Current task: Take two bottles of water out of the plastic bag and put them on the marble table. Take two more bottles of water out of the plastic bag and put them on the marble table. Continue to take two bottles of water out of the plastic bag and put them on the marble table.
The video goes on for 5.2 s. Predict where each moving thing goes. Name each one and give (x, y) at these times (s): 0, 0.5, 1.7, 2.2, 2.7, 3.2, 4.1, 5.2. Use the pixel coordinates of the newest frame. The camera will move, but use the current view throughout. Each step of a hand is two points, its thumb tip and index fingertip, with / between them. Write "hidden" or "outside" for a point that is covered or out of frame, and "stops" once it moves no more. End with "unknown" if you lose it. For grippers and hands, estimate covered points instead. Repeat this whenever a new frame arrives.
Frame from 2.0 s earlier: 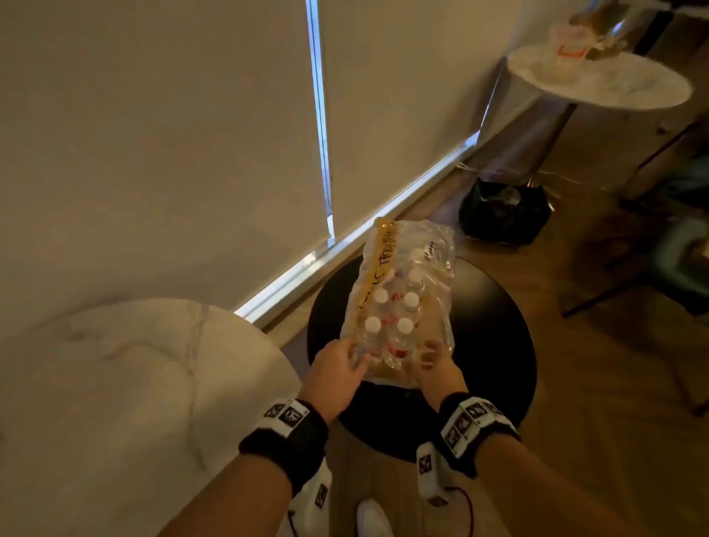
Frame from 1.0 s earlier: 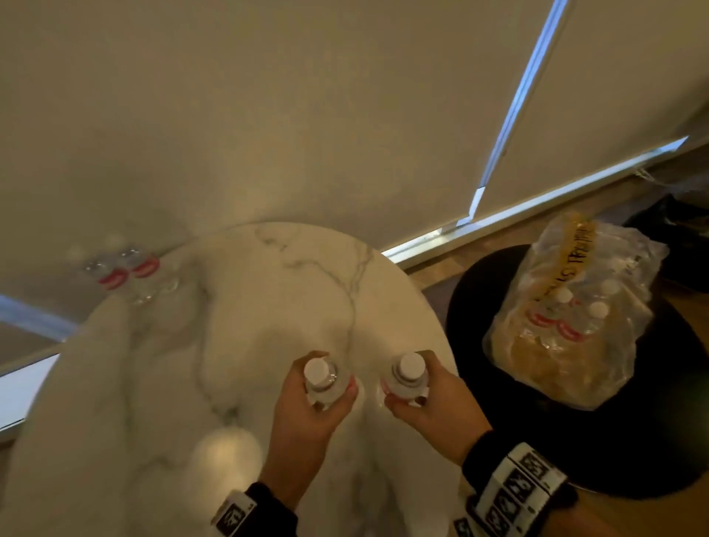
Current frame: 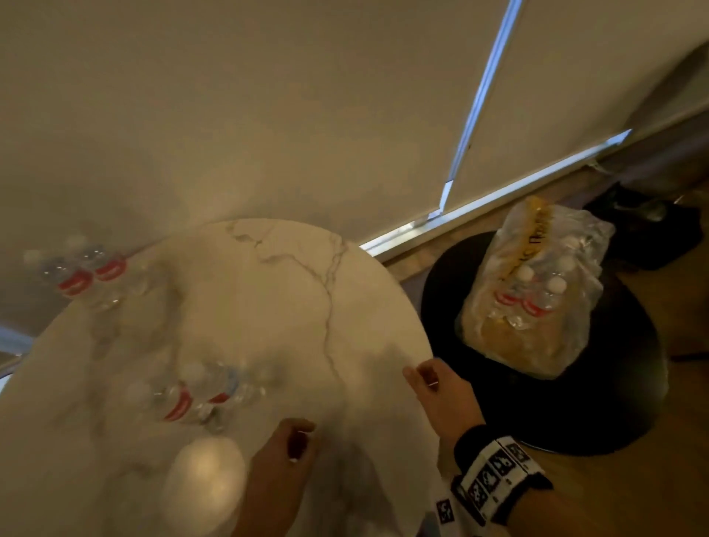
small water bottle with red label: (512, 292) (507, 295) (199, 476) (158, 451) (158, 451) (158, 451) (158, 451) hidden
small water bottle with red label: (539, 300) (538, 304) (256, 441) (217, 431) (217, 431) (217, 431) (217, 431) hidden
small water bottle with red label: (548, 261) (548, 261) (548, 261) (548, 261) (548, 261) (553, 253) (229, 525) hidden
small water bottle with red label: (557, 273) (557, 273) (557, 273) (557, 273) (557, 273) (548, 286) (310, 478) hidden
left hand: (324, 441)/(320, 437) (523, 322)/(511, 307) (221, 493)/(198, 461) (240, 477)/(213, 449) (472, 366)/(481, 362) (551, 275)/(540, 259) (289, 514)/(249, 495) (420, 474)/(410, 454)
right hand: (405, 370)/(415, 381) (528, 303)/(555, 306) (210, 488)/(236, 437) (224, 484)/(254, 429) (534, 312)/(543, 308) (538, 290)/(546, 276) (297, 520)/(300, 465) (541, 305)/(545, 304)

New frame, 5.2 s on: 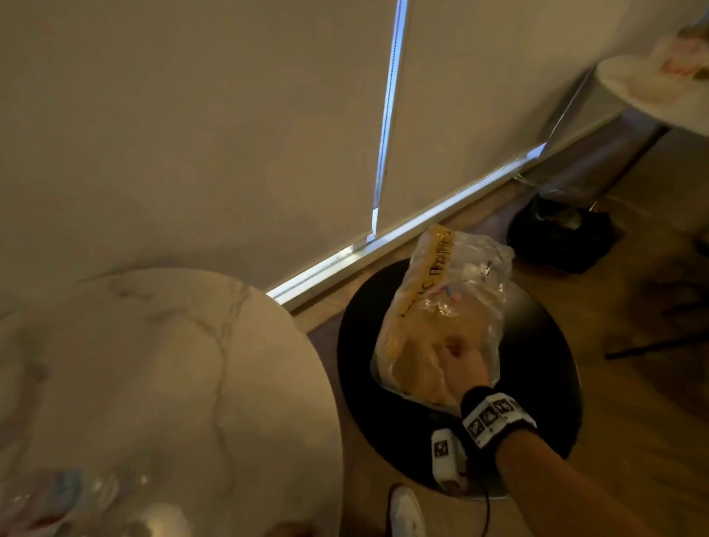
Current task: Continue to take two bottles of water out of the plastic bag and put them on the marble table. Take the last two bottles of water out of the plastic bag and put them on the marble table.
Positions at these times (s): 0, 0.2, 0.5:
left hand: outside/(309, 536) (413, 402)/(417, 396) (429, 309)/(431, 315)
right hand: (437, 343)/(444, 340) (448, 281)/(459, 295) (441, 308)/(445, 305)

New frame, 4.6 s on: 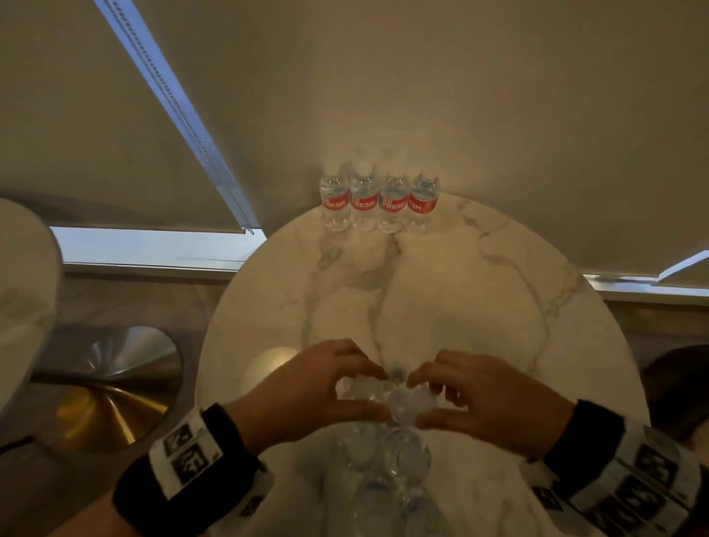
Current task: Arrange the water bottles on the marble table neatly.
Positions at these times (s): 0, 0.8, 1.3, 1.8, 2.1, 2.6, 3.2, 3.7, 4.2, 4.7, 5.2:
small water bottle with red label: (364, 396) (342, 236) (334, 219) stops
small water bottle with red label: (410, 402) (373, 235) (365, 216) stops
small water bottle with red label: (361, 445) (361, 445) (361, 445) (361, 445) (363, 440) (399, 284) (397, 224) (395, 222) (395, 222) (395, 222) hidden
small water bottle with red label: (405, 454) (405, 454) (405, 454) (405, 454) (407, 451) (437, 280) (426, 222) (426, 223) (426, 223) (426, 223) hidden
small water bottle with red label: (376, 506) (376, 506) (376, 506) (376, 506) (376, 506) (376, 506) (376, 506) (376, 506) (377, 511) (396, 417) (464, 211)
small water bottle with red label: (422, 516) (422, 516) (422, 516) (422, 516) (422, 516) (422, 516) (422, 516) (422, 516) (425, 527) (452, 438) (486, 300)
left hand: (387, 413)/(390, 378) (338, 220)/(343, 206) (334, 212)/(332, 176) (352, 371)/(349, 359) (377, 477)/(375, 435) (411, 278)/(405, 258) (405, 211)/(399, 193) (394, 302)/(393, 294) outside/(387, 510) (416, 431)/(409, 401) (481, 192)/(473, 181)
right hand: (417, 424)/(408, 386) (374, 217)/(364, 208) (367, 212)/(358, 178) (404, 407)/(398, 379) (401, 492)/(396, 453) (442, 271)/(443, 253) (429, 207)/(429, 188) (452, 312)/(451, 292) outside (465, 458)/(463, 433) (506, 283)/(503, 269)

